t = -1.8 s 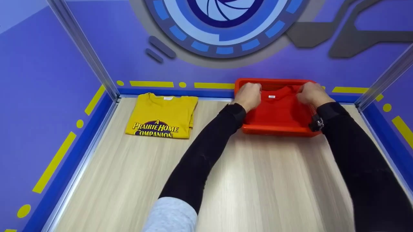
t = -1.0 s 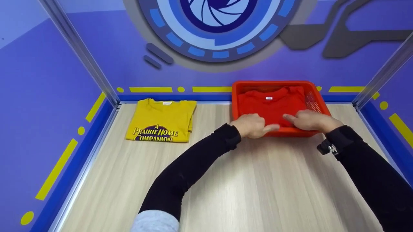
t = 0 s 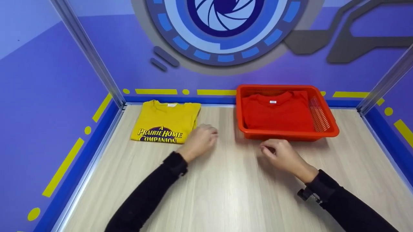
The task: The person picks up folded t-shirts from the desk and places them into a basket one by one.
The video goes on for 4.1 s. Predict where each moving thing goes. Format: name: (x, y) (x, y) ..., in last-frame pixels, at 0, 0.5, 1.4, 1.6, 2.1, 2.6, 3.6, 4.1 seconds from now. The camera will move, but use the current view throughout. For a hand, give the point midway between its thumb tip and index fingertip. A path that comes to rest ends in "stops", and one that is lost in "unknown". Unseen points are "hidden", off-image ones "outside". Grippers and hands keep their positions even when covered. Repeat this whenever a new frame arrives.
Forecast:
yellow printed folded t-shirt: (166, 122) (179, 124) (201, 128) (206, 130) (206, 130) (207, 140) (209, 160) (209, 160)
right hand: (262, 150) (260, 154) (229, 148) (223, 137) (224, 133) (225, 143) (229, 163) (227, 143)

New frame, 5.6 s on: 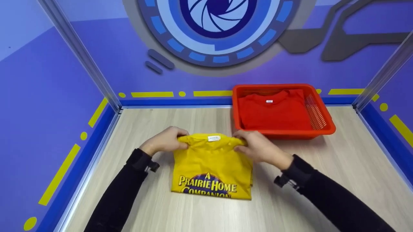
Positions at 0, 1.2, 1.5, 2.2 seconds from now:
yellow printed folded t-shirt: (212, 166) (280, 130) (295, 123) (291, 113)
left hand: (191, 148) (249, 119) (263, 111) (258, 95)
right hand: (235, 145) (318, 110) (336, 98) (318, 85)

